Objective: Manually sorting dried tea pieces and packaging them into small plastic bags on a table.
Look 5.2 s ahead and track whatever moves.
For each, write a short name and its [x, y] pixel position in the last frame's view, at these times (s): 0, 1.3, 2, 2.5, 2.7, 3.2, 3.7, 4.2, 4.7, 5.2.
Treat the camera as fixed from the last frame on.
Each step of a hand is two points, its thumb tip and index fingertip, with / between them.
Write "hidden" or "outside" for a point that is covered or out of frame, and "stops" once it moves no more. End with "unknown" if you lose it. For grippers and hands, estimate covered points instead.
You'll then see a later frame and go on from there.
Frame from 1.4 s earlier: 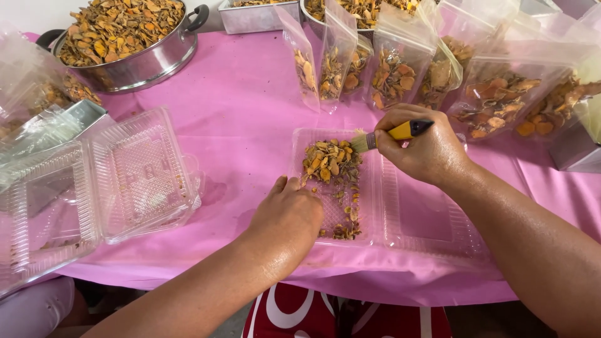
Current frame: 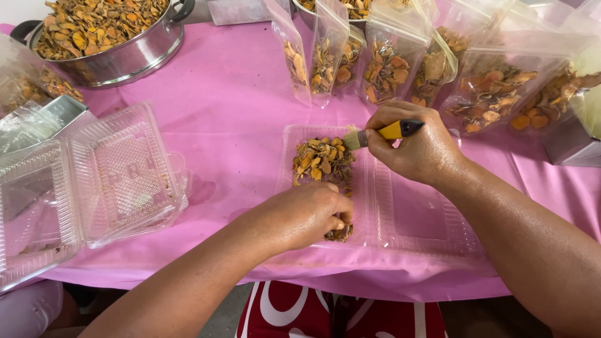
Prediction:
yellow-handled paintbrush: [383, 133] [382, 136] [410, 113] [402, 133] [394, 127] [390, 157] [401, 147] [403, 111] [382, 131] [380, 132]
bunch of dried orange tea pieces: [322, 160] [322, 160] [314, 222] [312, 198] [308, 194] [301, 182] [307, 182] [326, 157] [315, 162] [315, 162]
left hand: [341, 221]/[350, 216] [314, 243]/[348, 249] [309, 229]/[325, 227] [308, 203]/[321, 188] [306, 197]/[316, 182] [303, 184]/[309, 174] [309, 179]/[316, 168] [327, 162]/[334, 149] [296, 226]/[296, 231] [297, 254]/[301, 257]
right hand: [373, 133]/[371, 136] [371, 135]/[371, 140] [389, 112]/[384, 116] [377, 135]/[368, 135] [370, 125]/[365, 121] [377, 166]/[368, 165] [386, 153]/[379, 157] [384, 110]/[381, 112] [368, 130]/[366, 129] [366, 130]/[364, 132]

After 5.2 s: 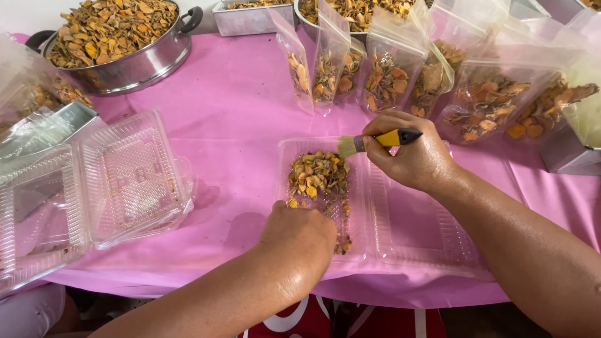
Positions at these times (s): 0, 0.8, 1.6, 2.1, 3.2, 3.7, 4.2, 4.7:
yellow-handled paintbrush: [380, 141] [380, 142] [377, 147] [379, 146] [388, 139] [395, 138] [380, 142] [373, 145]
clear plastic clamshell container: [369, 203] [369, 203] [359, 204] [349, 204] stops
bunch of dried orange tea pieces: [319, 175] [319, 175] [319, 175] [319, 175] [319, 175] [313, 156] [318, 170] [318, 170]
left hand: [298, 260]/[303, 262] [328, 223]/[351, 204] [314, 245]/[316, 250] [289, 226]/[301, 245] [287, 212]/[289, 215] [308, 147]/[310, 142] [304, 152]/[320, 131] [290, 231]/[285, 241]

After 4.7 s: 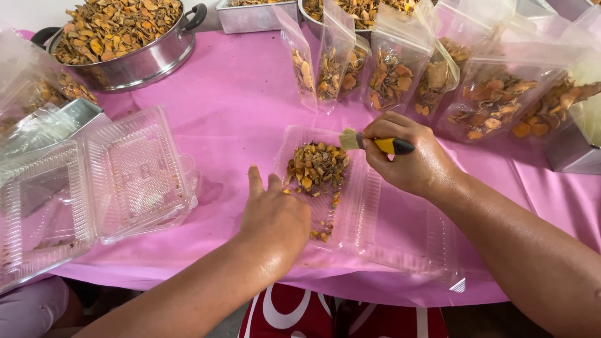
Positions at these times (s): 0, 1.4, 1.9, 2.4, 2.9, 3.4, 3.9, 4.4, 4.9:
yellow-handled paintbrush: [377, 144] [378, 146] [378, 147] [379, 146] [384, 143] [399, 143] [426, 119] [346, 191] [397, 195]
clear plastic clamshell container: [355, 199] [367, 198] [367, 198] [367, 198] [367, 198] [367, 198] [367, 198] [375, 222] [360, 200]
left hand: [294, 229]/[288, 239] [334, 236]/[338, 230] [325, 233]/[348, 219] [330, 238]/[349, 229] [333, 237]/[343, 238] [316, 146]/[317, 140] [298, 147]/[323, 119] [314, 138]/[324, 132] [301, 138]/[307, 148]
right hand: [367, 142]/[364, 141] [366, 144]/[365, 144] [368, 145]/[366, 144] [367, 144]/[365, 145] [368, 142]/[367, 140] [380, 140]/[376, 140] [399, 115]/[392, 114] [320, 198]/[315, 199] [356, 215]/[346, 215]

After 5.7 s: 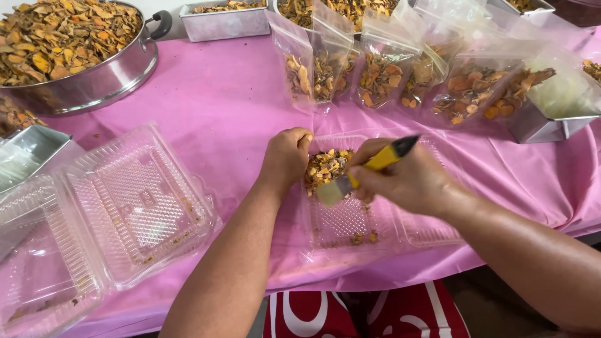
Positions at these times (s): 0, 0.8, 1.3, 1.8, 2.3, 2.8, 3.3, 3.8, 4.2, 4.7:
yellow-handled paintbrush: [368, 167] [481, 180] [475, 147] stops
clear plastic clamshell container: [389, 201] [398, 192] [398, 185] stops
small clear zip bag: hidden hidden hidden hidden [362, 139] [362, 149] [360, 149] [311, 114] [307, 121] [321, 124]
bunch of dried orange tea pieces: [327, 168] [327, 168] [327, 168] [327, 168] [327, 168] [327, 168] [327, 168] [327, 168] [352, 150] [342, 116]
left hand: [311, 141]/[317, 142] [306, 140]/[311, 139] [305, 138]/[307, 133] [302, 117]/[277, 91] [360, 190]/[341, 90] [383, 184]/[356, 94] [377, 168]/[368, 109] [315, 135]/[292, 75] [302, 145]/[292, 86] [312, 151]/[310, 90]
right hand: [359, 180]/[352, 177] [427, 191]/[399, 188] outside unknown

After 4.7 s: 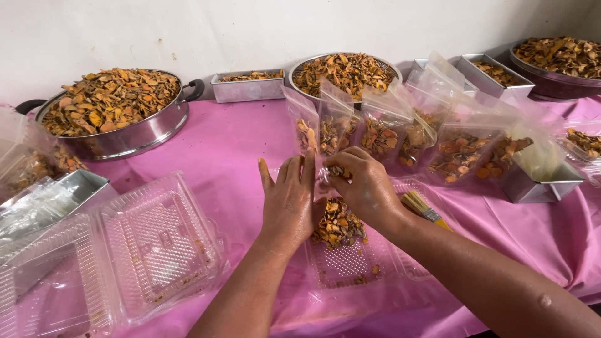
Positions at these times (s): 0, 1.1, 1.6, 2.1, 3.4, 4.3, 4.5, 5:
small clear zip bag: [320, 178] [310, 170] [315, 177] [329, 181] [335, 183] [330, 176] [332, 183] [336, 186]
bunch of dried orange tea pieces: [338, 173] [322, 221] [344, 204] [343, 169] [334, 187] [324, 179] [325, 185] [324, 197]
left hand: [312, 202]/[311, 150] [324, 183]/[295, 136] [318, 196]/[301, 145] [327, 206]/[318, 149] [340, 202]/[326, 151] [348, 193]/[318, 143] [354, 198]/[323, 146] [354, 203]/[330, 148]
right hand: [329, 178]/[324, 164] [330, 243]/[318, 215] [350, 215]/[336, 187] [341, 183]/[339, 147] [345, 174]/[346, 164] [354, 152]/[349, 144] [348, 165]/[344, 158] [336, 176]/[333, 178]

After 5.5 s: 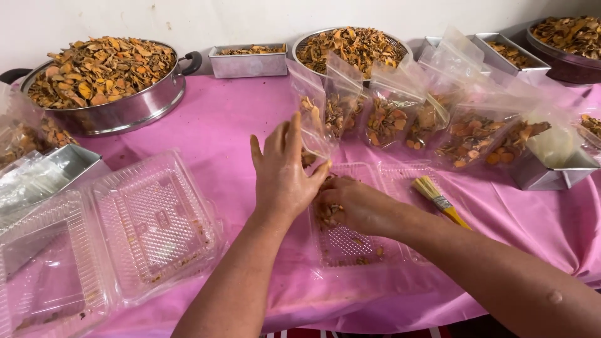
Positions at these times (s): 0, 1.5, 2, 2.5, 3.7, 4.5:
small clear zip bag: [316, 150] [330, 148] [325, 144] [329, 148] [303, 130] [335, 152]
bunch of dried orange tea pieces: [312, 158] [327, 154] [326, 145] [328, 150] [305, 142] [328, 154]
left hand: [327, 162]/[296, 112] [344, 167]/[312, 116] [350, 162]/[303, 105] [349, 169]/[314, 112] [333, 151]/[284, 102] [353, 173]/[322, 116]
right hand: [331, 223]/[318, 202] [355, 130]/[348, 124] [353, 222]/[340, 217] [369, 142]/[368, 125] [355, 232]/[338, 205] [364, 125]/[372, 102]

